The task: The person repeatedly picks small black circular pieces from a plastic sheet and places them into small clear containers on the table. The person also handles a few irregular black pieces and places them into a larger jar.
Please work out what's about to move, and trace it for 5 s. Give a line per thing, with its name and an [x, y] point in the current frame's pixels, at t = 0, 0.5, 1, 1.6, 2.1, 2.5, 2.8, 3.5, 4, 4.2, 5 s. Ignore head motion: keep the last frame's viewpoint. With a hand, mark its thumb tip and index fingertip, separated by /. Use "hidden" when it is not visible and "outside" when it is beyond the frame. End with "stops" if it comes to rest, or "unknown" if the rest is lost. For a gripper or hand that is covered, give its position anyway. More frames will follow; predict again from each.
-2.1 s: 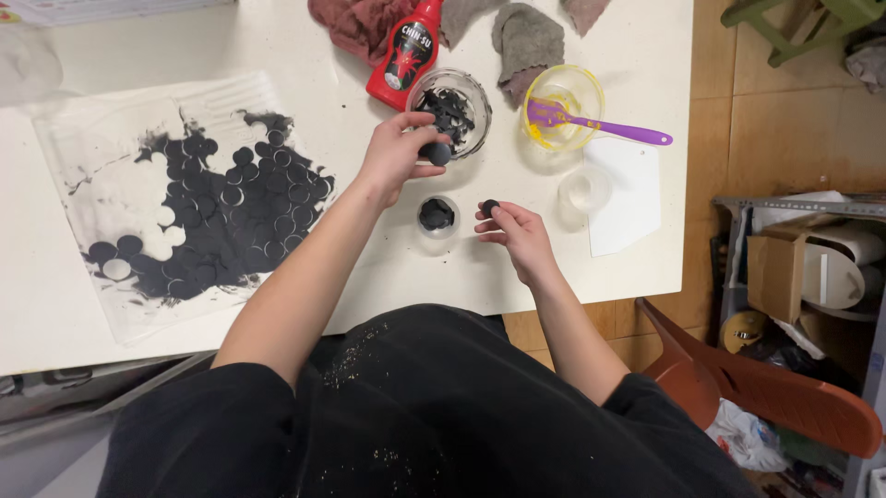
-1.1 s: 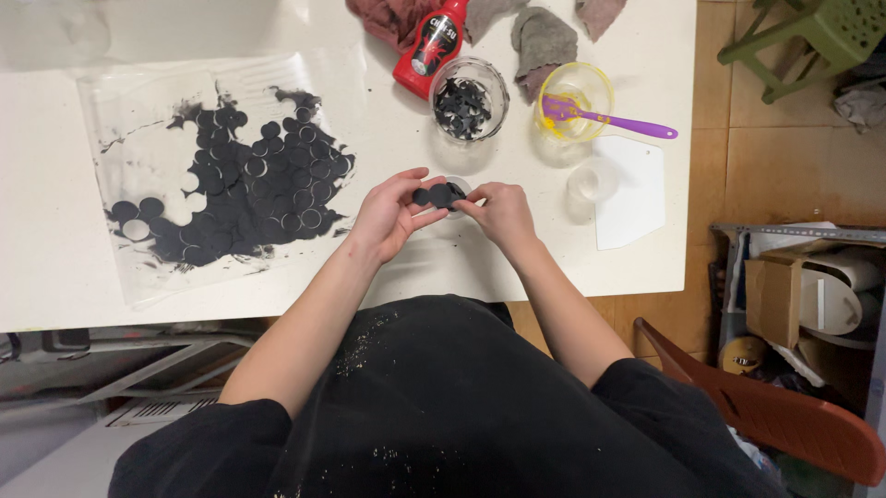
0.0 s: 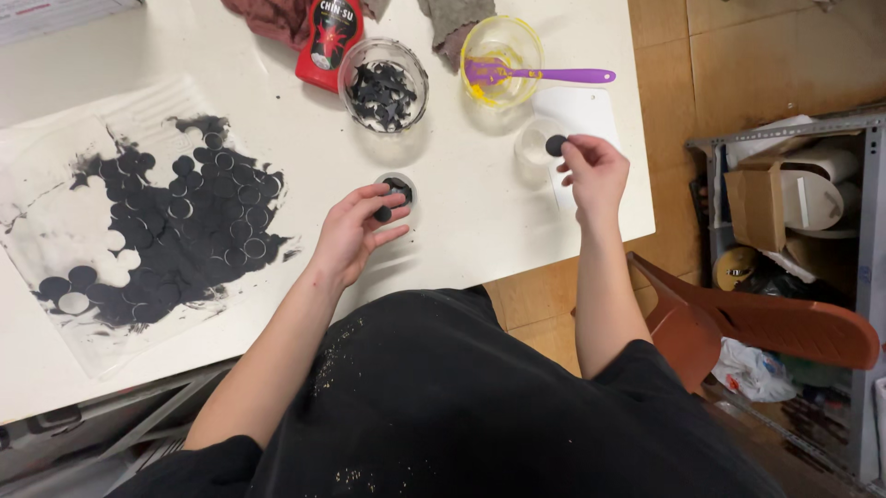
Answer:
small clear plastic cup: outside outside outside outside [30, 171] [195, 268] [333, 282] [454, 243] [460, 195] stops
black disc: [556, 145] [557, 140] [350, 230] [271, 267] [292, 289] [328, 277] [379, 271] [451, 194] stops
small black disc: [383, 213] [342, 239] [174, 339] hidden hidden hidden hidden hidden [407, 183] [409, 148] hidden
left hand: [378, 197]/[389, 189] [336, 226]/[345, 211] [149, 334]/[163, 316] outside outside [84, 310]/[87, 333] [277, 309]/[274, 320] [433, 254]/[423, 266] [360, 159]/[399, 154] [381, 123]/[404, 117] [135, 296]/[111, 291]
right hand: [566, 149]/[569, 143] [554, 141]/[558, 136] [318, 250]/[317, 240] [203, 295]/[208, 282] [236, 309]/[243, 298] [277, 297]/[281, 285] [348, 291]/[348, 282] [468, 251]/[473, 235] [509, 224]/[515, 205] [514, 230]/[517, 217] [386, 262]/[386, 251]

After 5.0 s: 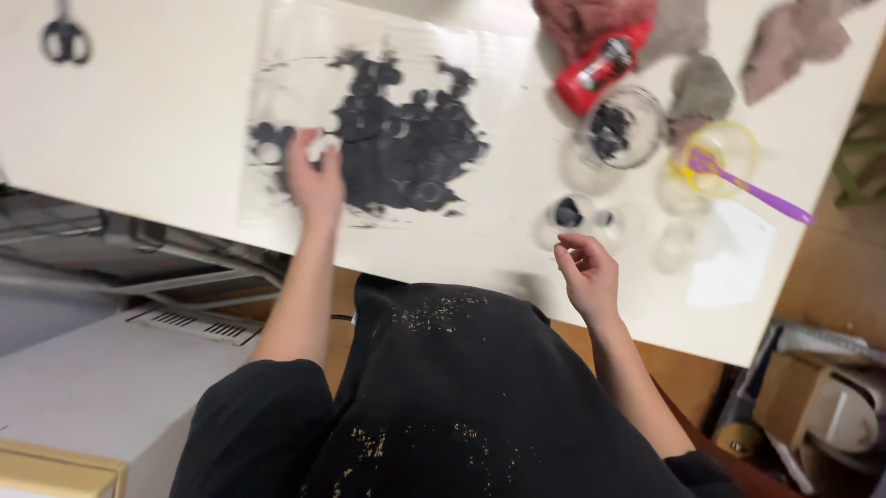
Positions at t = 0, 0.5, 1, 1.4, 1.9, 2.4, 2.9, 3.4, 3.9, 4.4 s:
clear plastic sheet with black cut-outs: [371, 127] [383, 136] [396, 137] [389, 134] [385, 129] [401, 133] [375, 117] [385, 122] stops
black disc: hidden hidden hidden hidden hidden hidden hidden hidden [470, 205] [543, 226]
left hand: [331, 146]/[314, 131] [293, 126]/[287, 113] [287, 121]/[285, 108] [283, 122]/[281, 111] [307, 104]/[285, 78] [342, 98]/[337, 93] [310, 86]/[321, 88] [324, 95]/[311, 57] [470, 206]/[467, 205] [543, 233]/[544, 234]
right hand: [558, 249]/[560, 239] [399, 182]/[404, 171] [370, 146]/[373, 130] [449, 153]/[444, 153] [617, 223]/[621, 220] [416, 170]/[419, 162] [376, 135]/[379, 117] [429, 153]/[424, 149] [484, 214]/[482, 211] [571, 250]/[568, 247]

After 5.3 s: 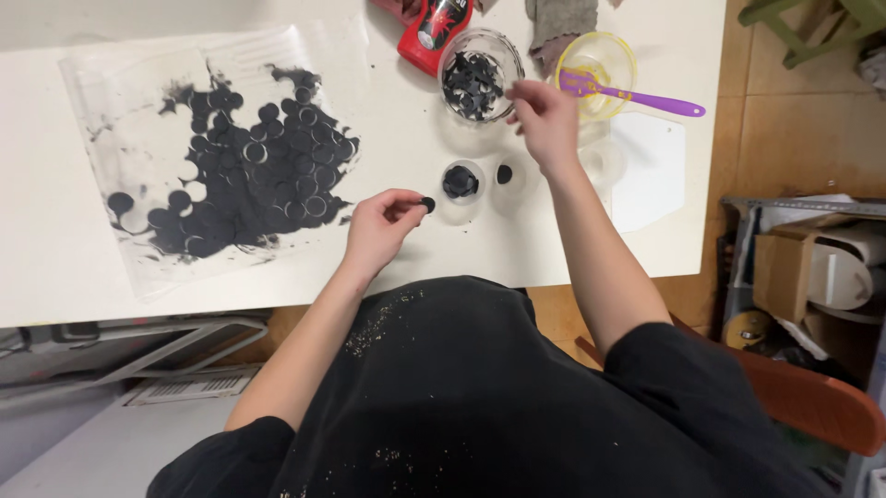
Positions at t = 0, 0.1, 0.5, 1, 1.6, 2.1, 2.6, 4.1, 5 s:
black disc: [426, 203] [430, 196] [465, 172] hidden hidden hidden hidden hidden hidden
black disc: [120, 202] [120, 202] [120, 202] [120, 202] [120, 202] [120, 202] [124, 197] [468, 170] [490, 171]
black disc: hidden hidden hidden hidden hidden hidden [269, 114] [541, 200] [553, 170]
left hand: [422, 210]/[422, 201] [426, 204]/[425, 193] [458, 179]/[461, 171] [480, 172]/[481, 168] [253, 178]/[245, 161] [104, 212]/[90, 198] [154, 208]/[111, 181] [457, 169]/[462, 161] [480, 175]/[482, 165]
right hand: [516, 99]/[511, 86] [525, 113]/[522, 96] [542, 191]/[541, 183] [548, 209]/[546, 201] [403, 180]/[403, 173] [265, 127]/[261, 104] [266, 123]/[264, 109] [546, 199]/[546, 195] [560, 169]/[562, 163]

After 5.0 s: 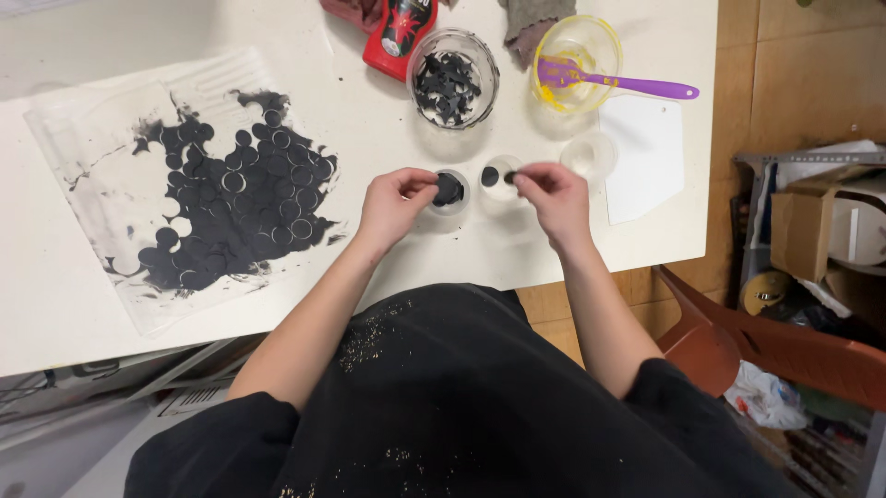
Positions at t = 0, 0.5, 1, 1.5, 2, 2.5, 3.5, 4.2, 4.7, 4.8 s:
clear plastic sheet with black cut-outs: [187, 191] [187, 191] [187, 191] [187, 191] [187, 191] [187, 191] [232, 185] [185, 201] stops
black disc: [443, 185] [404, 191] [392, 201] [394, 202] [439, 190] [485, 175] hidden hidden hidden hidden
black disc: [509, 177] [442, 185] hidden hidden hidden hidden hidden hidden hidden hidden
black disc: hidden hidden hidden [468, 169] [499, 169] [499, 169] hidden hidden hidden hidden
left hand: [433, 190]/[435, 179] [393, 197]/[395, 187] [380, 206]/[382, 195] [383, 206]/[386, 196] [429, 192]/[430, 184] [479, 175]/[478, 168] [143, 264]/[131, 268] [119, 282]/[135, 248] [111, 280]/[124, 247] [113, 277]/[120, 247]
right hand: [516, 176]/[518, 169] [452, 190]/[452, 185] [430, 189]/[446, 185] [472, 177]/[475, 178] [532, 181]/[529, 172] [533, 193]/[528, 186] [317, 254]/[317, 244] [170, 246]/[190, 217] [214, 222]/[218, 220] [218, 221]/[221, 219]

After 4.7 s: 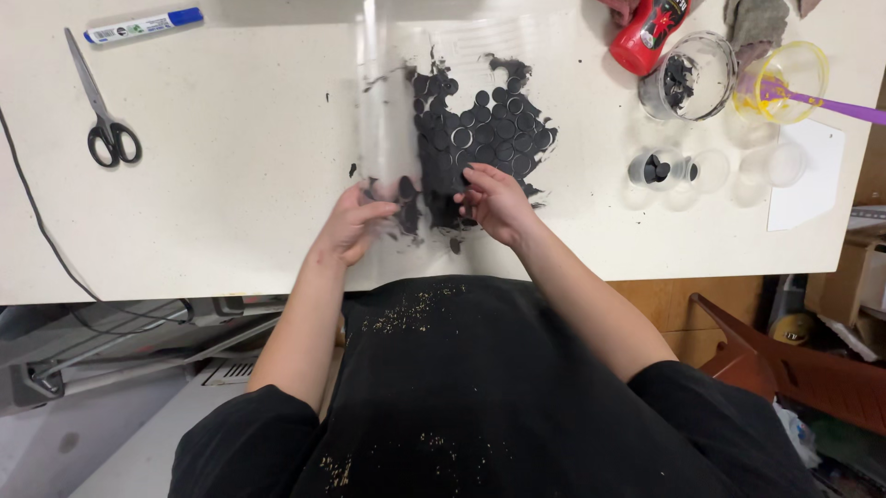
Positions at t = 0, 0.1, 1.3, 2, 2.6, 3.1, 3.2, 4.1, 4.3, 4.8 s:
clear plastic sheet with black cut-outs: [454, 141] [449, 141] [419, 123] stops
black disc: hidden hidden [440, 264] [516, 212] [583, 198] [645, 181] [659, 173] [658, 175] [667, 175] [694, 191]
black disc: [468, 174] [473, 174] [507, 200] [619, 178] [746, 85] [752, 146] [754, 145] [790, 169] [778, 172] [750, 195]
black disc: hidden hidden [501, 237] [602, 218] [720, 128] [726, 181] [728, 179] [756, 198] [747, 201] [736, 227]
left hand: [392, 207]/[395, 179] [383, 205]/[381, 179] [433, 277]/[443, 258] [511, 217]/[510, 208] [581, 201]/[577, 195] [642, 176]/[641, 175] [656, 171]/[654, 168] [654, 177]/[655, 171] [663, 179]/[665, 171] [691, 190]/[690, 187]
right hand: [469, 171]/[467, 171] [475, 170]/[472, 169] [502, 204]/[504, 201] [616, 183]/[613, 180] [744, 89]/[738, 87] [762, 146]/[744, 147] [766, 148]/[748, 148] [803, 172]/[779, 170] [790, 176]/[768, 173] [753, 194]/[743, 192]

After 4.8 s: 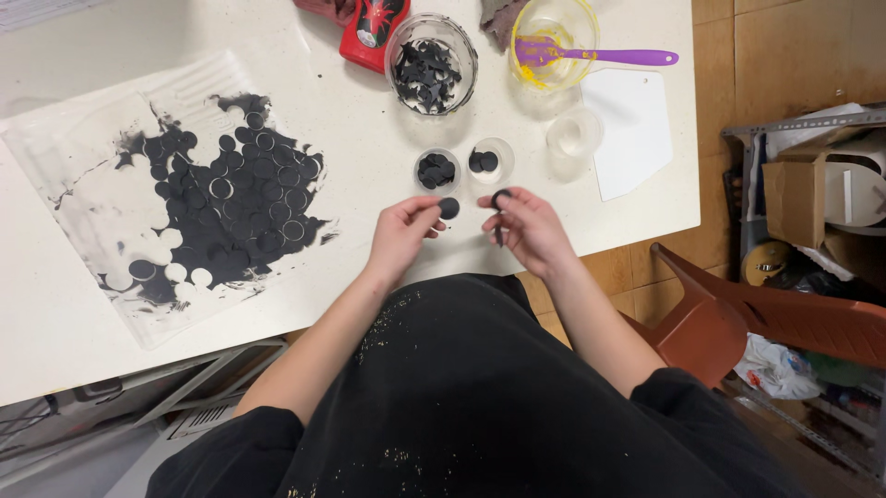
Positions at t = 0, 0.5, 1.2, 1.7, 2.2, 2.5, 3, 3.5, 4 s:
black disc: [447, 208] [469, 225] [501, 214] [505, 207] [499, 164] [488, 156] [488, 157] hidden hidden
black disc: [501, 199] [484, 220] [519, 211] [522, 204] [516, 159] [502, 147] stops
black disc: [498, 235] hidden hidden hidden hidden [517, 183] [510, 189] [503, 195] [494, 188]
left hand: [437, 209]/[446, 203] [461, 227]/[467, 217] [425, 166]/[425, 169] [423, 89]/[416, 89] [427, 157]/[428, 145] [426, 189]/[429, 179] [426, 198]/[428, 189] [488, 197]/[489, 202] [484, 194]/[486, 200]
right hand: [504, 198]/[499, 196] [482, 224]/[480, 222] [515, 213]/[513, 214] [518, 207]/[515, 206] [512, 161]/[512, 162] [500, 151]/[501, 152] [508, 163]/[502, 146] [518, 156]/[505, 146] [519, 165]/[508, 156]

